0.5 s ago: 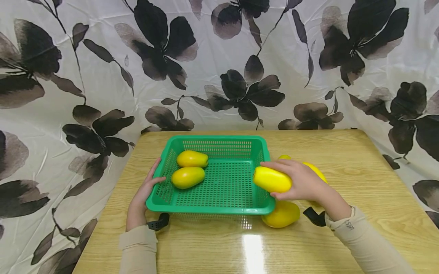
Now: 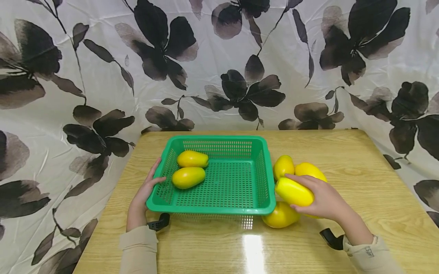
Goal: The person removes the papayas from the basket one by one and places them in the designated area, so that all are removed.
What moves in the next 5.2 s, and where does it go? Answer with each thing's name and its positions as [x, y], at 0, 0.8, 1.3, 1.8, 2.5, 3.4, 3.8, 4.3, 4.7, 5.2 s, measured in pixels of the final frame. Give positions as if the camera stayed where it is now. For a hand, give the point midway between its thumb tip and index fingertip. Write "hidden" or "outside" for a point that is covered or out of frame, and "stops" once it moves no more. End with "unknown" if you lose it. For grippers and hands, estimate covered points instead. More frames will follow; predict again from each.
large yellow papaya: [303, 196] [311, 205] [309, 208] [308, 209] [298, 211] stops
right hand: [281, 190] [291, 197] [290, 200] [290, 200] [290, 187] [239, 158] [212, 155] [190, 160] [180, 169] [174, 178]

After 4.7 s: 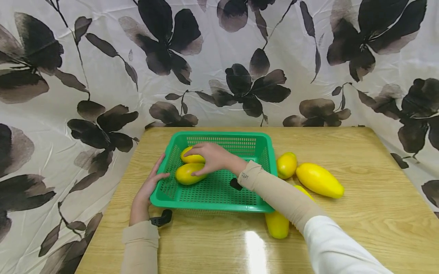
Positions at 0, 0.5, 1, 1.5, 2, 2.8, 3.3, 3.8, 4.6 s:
yellow-green papaya: [191, 174] [190, 174] [188, 181] [189, 180] [194, 166] [218, 155] [244, 151] [274, 154] [313, 175]
right hand: [183, 165] [178, 174] [175, 183] [176, 183] [180, 168] [202, 158] [228, 154] [257, 154] [296, 171]

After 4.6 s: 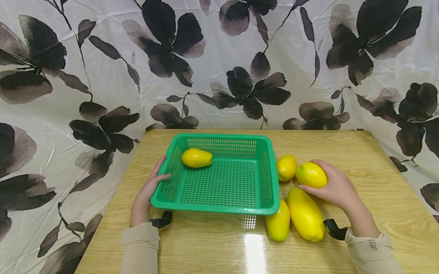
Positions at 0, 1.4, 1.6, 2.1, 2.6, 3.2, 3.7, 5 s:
yellow-green papaya: [313, 177] [333, 207] [332, 208] [332, 209] [331, 218] stops
right hand: [297, 173] [318, 196] [319, 198] [319, 198] [323, 192] [304, 162] [271, 146] [201, 142]

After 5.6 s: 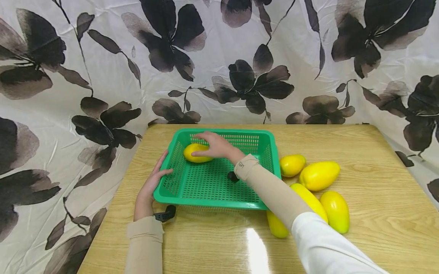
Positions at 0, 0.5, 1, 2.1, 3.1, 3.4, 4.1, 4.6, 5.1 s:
small orange-yellow papaya: [198, 153] [196, 152] [195, 161] [195, 152] [229, 150] [252, 150] [303, 159] [332, 171] [361, 181]
right hand: [187, 145] [182, 152] [181, 164] [182, 156] [212, 156] [234, 154] [283, 160] [312, 168] [341, 176]

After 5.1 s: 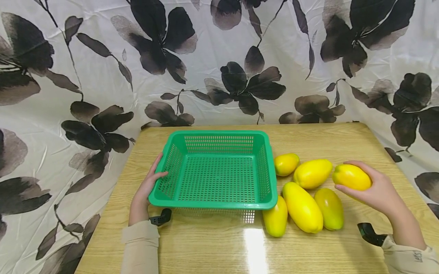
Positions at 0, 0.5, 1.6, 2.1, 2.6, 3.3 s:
small orange-yellow papaya: [353, 177] [352, 182] [344, 186] [341, 187] [341, 187] [344, 190]

